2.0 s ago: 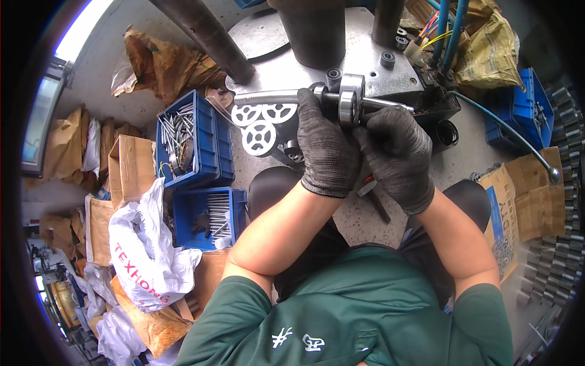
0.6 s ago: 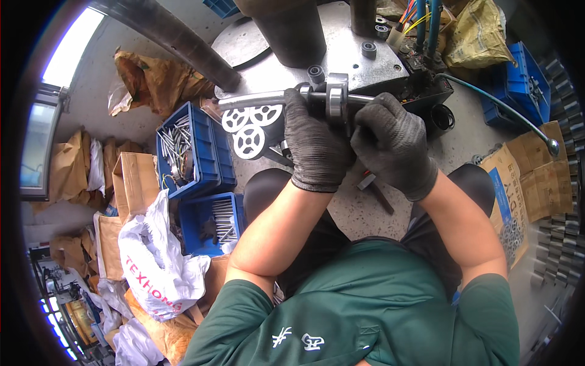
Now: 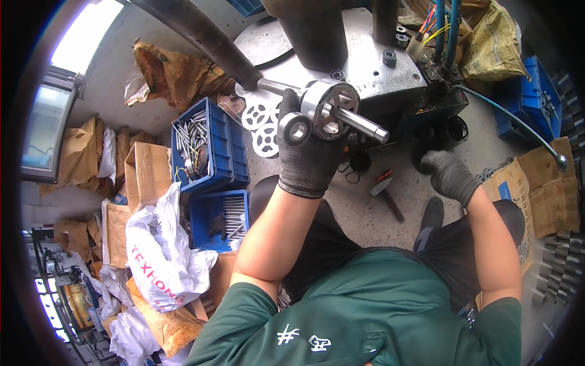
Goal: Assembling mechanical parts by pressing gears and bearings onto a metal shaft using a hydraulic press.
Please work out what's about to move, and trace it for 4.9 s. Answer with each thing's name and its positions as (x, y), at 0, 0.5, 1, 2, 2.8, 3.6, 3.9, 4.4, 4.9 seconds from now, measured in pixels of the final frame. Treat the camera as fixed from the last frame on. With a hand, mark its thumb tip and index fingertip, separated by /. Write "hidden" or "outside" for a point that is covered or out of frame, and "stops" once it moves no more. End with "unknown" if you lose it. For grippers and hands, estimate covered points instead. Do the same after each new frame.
steel shaft with cylindrical rotor: (327, 108) (358, 111) (363, 109) (285, 49) outside outside outside outside outside
steel ball bearing: (294, 128) (335, 121) (341, 115) (268, 83) outside outside outside outside outside
left hand: (345, 112)/(327, 90) (372, 119)/(367, 107) (380, 118)/(379, 108) (285, 48)/(264, 27) outside outside outside outside outside
right hand: (432, 167)/(426, 165) (388, 171)/(386, 162) (379, 143)/(378, 133) (411, 193)/(406, 186) (401, 202)/(401, 186) (415, 213)/(400, 195) (399, 176)/(393, 165) (341, 87)/(339, 78) (341, 77)/(342, 71)

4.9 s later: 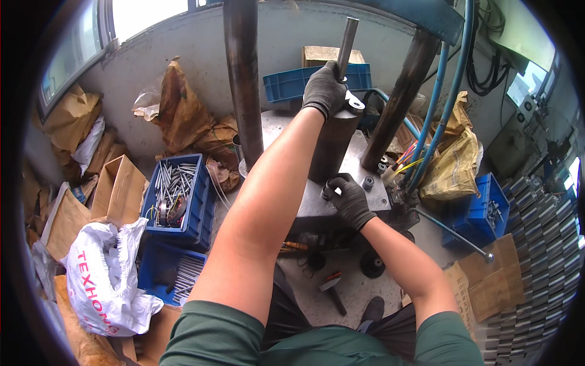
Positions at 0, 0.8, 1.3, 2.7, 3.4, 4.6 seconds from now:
steel shaft with cylindrical rotor: (339, 84) (333, 76) (325, 77) (342, 225) (357, 242) (354, 256)
steel ball bearing: (356, 105) (344, 102) hidden (353, 102) stops
left hand: (343, 83)/(339, 74) (346, 72)/(335, 61) (320, 64)/(311, 61) (326, 200)/(339, 193) (336, 215)/(375, 222) (340, 228)/(369, 224)
right hand: (327, 190)/(329, 186) (344, 103)/(348, 97) (341, 103)/(352, 88) (399, 233)/(388, 225) (379, 271)/(382, 249) (375, 284)/(379, 272)

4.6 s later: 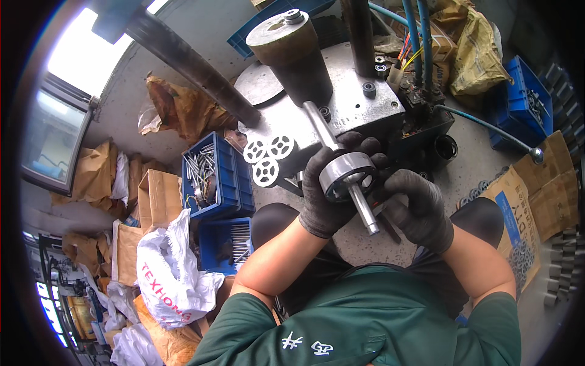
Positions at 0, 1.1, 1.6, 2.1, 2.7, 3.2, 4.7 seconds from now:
steel shaft with cylindrical rotor: (346, 176) (379, 166) (387, 176) (391, 183) (372, 163) (250, 13) (260, 1)
blue lever with metal ball knob: (494, 126) (494, 126) (494, 126) (494, 126) (494, 126) (494, 126) (463, 75)
left hand: (318, 147)/(353, 132) (369, 167)/(373, 131) (373, 149)/(386, 139) (372, 157)/(389, 142) (375, 161)/(364, 129) (243, 2)/(231, 8) outside
right hand: (386, 206)/(385, 190) (387, 178)/(381, 169) (410, 152)/(384, 166) (415, 162)/(381, 167) (394, 168)/(380, 168) (391, 170)/(386, 159) (467, 13)/(471, 14)

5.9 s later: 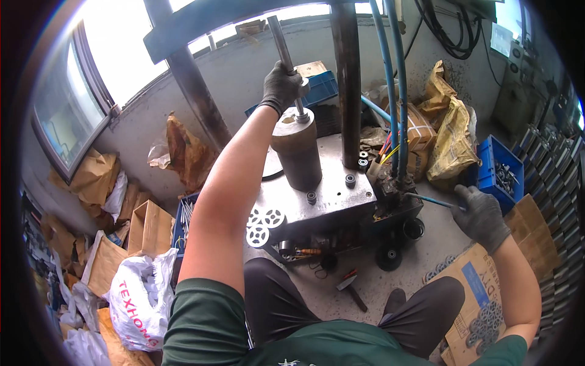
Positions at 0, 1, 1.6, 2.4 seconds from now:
blue lever with metal ball knob: (439, 202) (432, 222) (435, 219) (434, 203)
right hand: (457, 207)/(461, 189) (449, 268)/(446, 264) (452, 262)/(447, 255) (457, 210)/(450, 197)

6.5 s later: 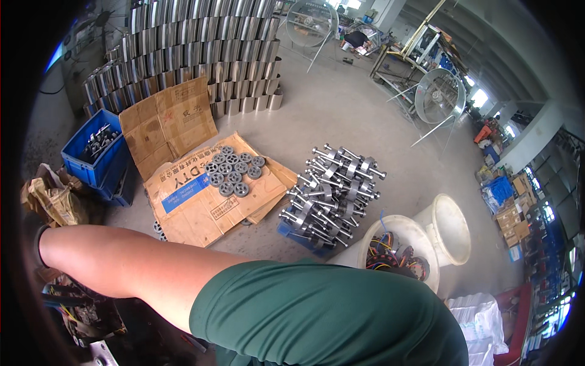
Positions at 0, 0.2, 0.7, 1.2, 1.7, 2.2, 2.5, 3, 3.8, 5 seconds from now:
steel shaft with cylindrical rotor: hidden hidden hidden outside outside (215, 216) (332, 131) (355, 140) hidden hidden
steel ball bearing: hidden hidden hidden hidden outside (261, 206) (322, 129) (350, 136) hidden hidden
left hand: outside outside outside outside/(161, 365) outside/(148, 365) outside/(153, 358) (179, 365)/(164, 354) outside/(177, 358) outside outside
right hand: (43, 247)/(42, 237) (43, 255)/(41, 245) (57, 235)/(56, 228) (104, 318)/(93, 287) (155, 359)/(163, 364) (215, 212)/(207, 202) (328, 128)/(331, 119) (357, 137)/(348, 131) (348, 145)/(355, 144) (122, 270)/(123, 274)

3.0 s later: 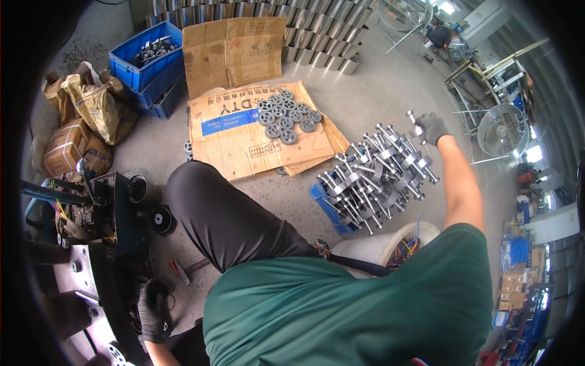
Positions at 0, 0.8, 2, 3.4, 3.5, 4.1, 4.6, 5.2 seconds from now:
left hand: (161, 295)/(158, 282) (158, 300)/(152, 290) outside (289, 291)/(284, 291) (281, 290)/(275, 290) (277, 293)/(269, 292) (300, 303)/(301, 307) (306, 292)/(313, 290)
right hand: (424, 132)/(418, 122) (411, 136)/(417, 138) (137, 178)/(136, 182) (155, 148)/(158, 148) (156, 140)/(160, 140) (169, 129)/(169, 129) (164, 131)/(165, 132) (161, 133)/(161, 136)

